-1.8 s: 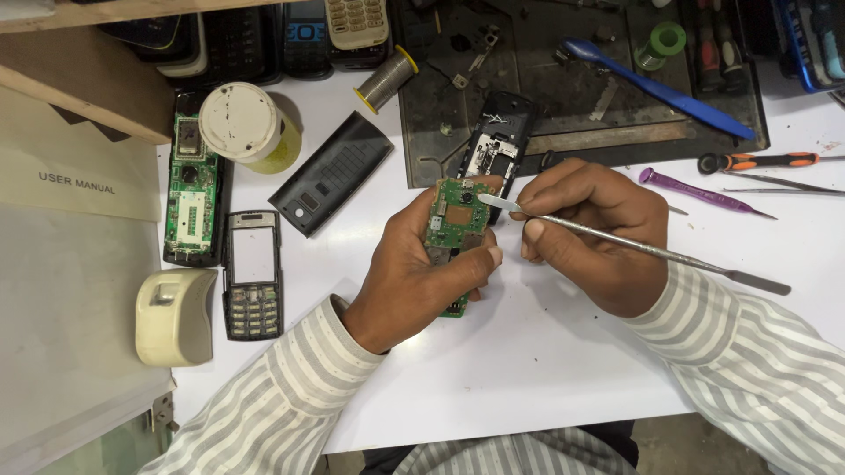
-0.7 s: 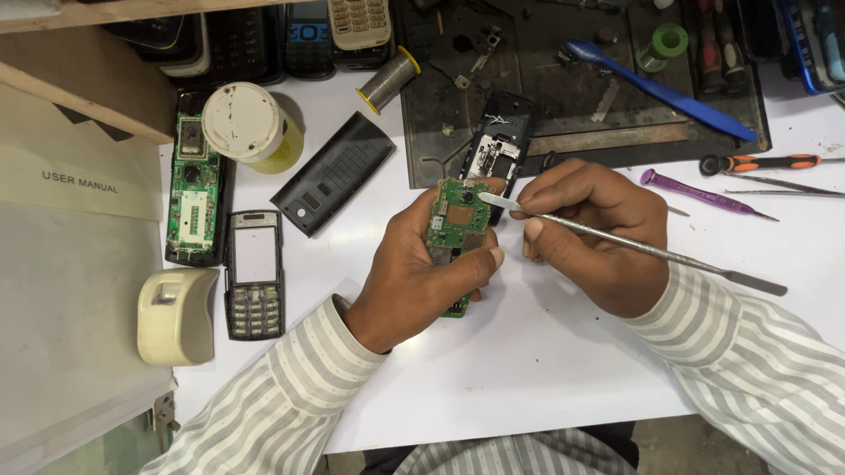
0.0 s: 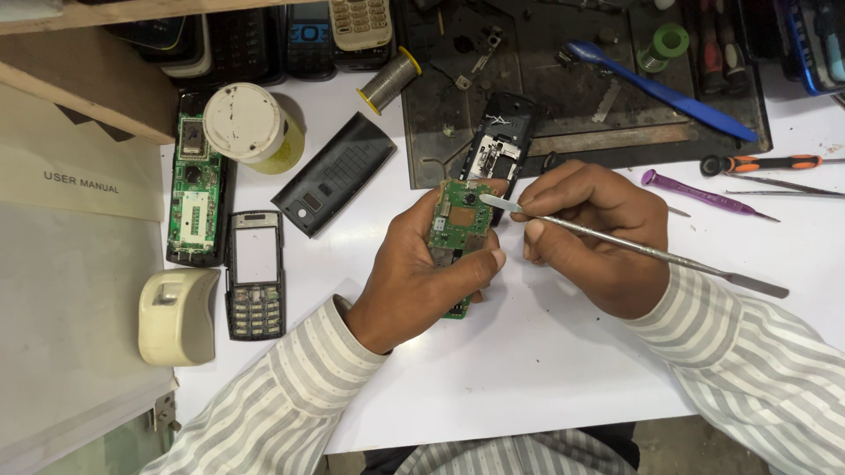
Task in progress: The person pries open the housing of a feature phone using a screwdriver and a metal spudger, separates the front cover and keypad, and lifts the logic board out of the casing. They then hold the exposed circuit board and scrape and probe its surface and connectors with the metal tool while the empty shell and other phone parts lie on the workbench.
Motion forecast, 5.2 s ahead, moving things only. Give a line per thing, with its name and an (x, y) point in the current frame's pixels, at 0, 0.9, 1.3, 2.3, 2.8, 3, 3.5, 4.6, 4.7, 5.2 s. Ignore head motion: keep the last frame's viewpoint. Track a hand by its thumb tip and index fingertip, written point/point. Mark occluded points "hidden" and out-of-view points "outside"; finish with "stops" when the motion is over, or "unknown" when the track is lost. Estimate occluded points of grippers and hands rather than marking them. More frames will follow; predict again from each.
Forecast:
green phone circuit board with gold square: (458, 248) (459, 248) (460, 248) (475, 274) (472, 291) stops
long metal spudger: (634, 247) (634, 247) (638, 247) (658, 237) (640, 274) (635, 276) stops
left hand: (495, 260)/(501, 189) (495, 262)/(501, 189) (497, 262)/(502, 188) (489, 284)/(479, 222) (495, 290)/(473, 242) (495, 290)/(471, 247) (496, 293)/(466, 241) (497, 294)/(471, 253) stops
right hand: (535, 230)/(536, 216) (536, 230)/(537, 216) (538, 229)/(539, 214) (566, 210)/(575, 201) (560, 270)/(554, 259) (558, 272)/(554, 262) (547, 276)/(543, 264) stops

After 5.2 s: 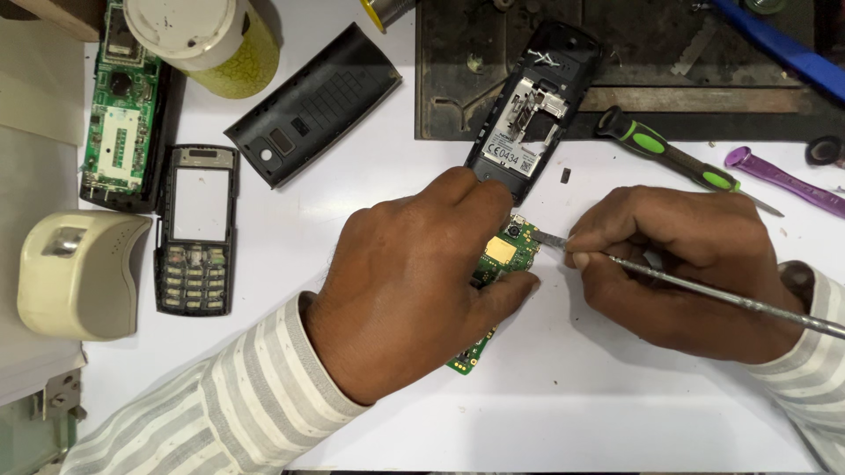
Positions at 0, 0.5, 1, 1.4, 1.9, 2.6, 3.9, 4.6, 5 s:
right hand: (589, 270)/(586, 260) (592, 275)/(587, 261) (586, 275)/(584, 263) (590, 272)/(584, 261) (589, 273)/(583, 260) (597, 266)/(594, 253) (590, 254)/(581, 229) (598, 278)/(596, 256) (602, 280)/(591, 263)

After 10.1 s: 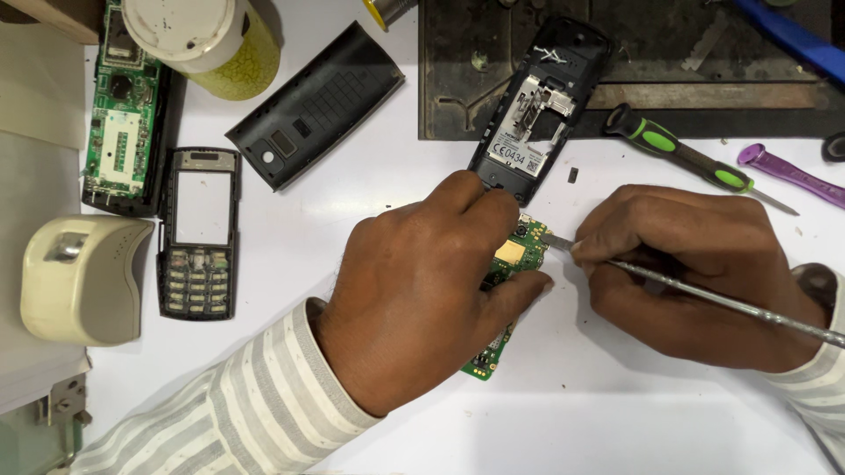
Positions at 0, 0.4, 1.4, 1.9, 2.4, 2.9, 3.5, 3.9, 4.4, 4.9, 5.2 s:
green phone circuit board with gold square: (495, 285) (494, 285) (494, 295) (491, 310) (483, 297) (498, 298) (498, 304) (494, 301) stops
long metal spudger: (733, 303) (730, 302) (770, 303) (833, 304) (824, 268) (810, 263) (802, 261) stops
left hand: (535, 295)/(497, 240) (534, 294)/(498, 235) (548, 292)/(505, 207) (536, 320)/(456, 246) (541, 291)/(519, 217) (551, 274)/(533, 242) (556, 272)/(532, 248) (543, 274)/(516, 246) stops
right hand: (598, 278)/(594, 259) (602, 279)/(599, 258) (619, 264)/(618, 242) (647, 224)/(653, 208) (642, 206)/(640, 188) (642, 209)/(642, 192) (645, 212)/(640, 198) (641, 213)/(636, 197) (638, 214)/(633, 198) stops

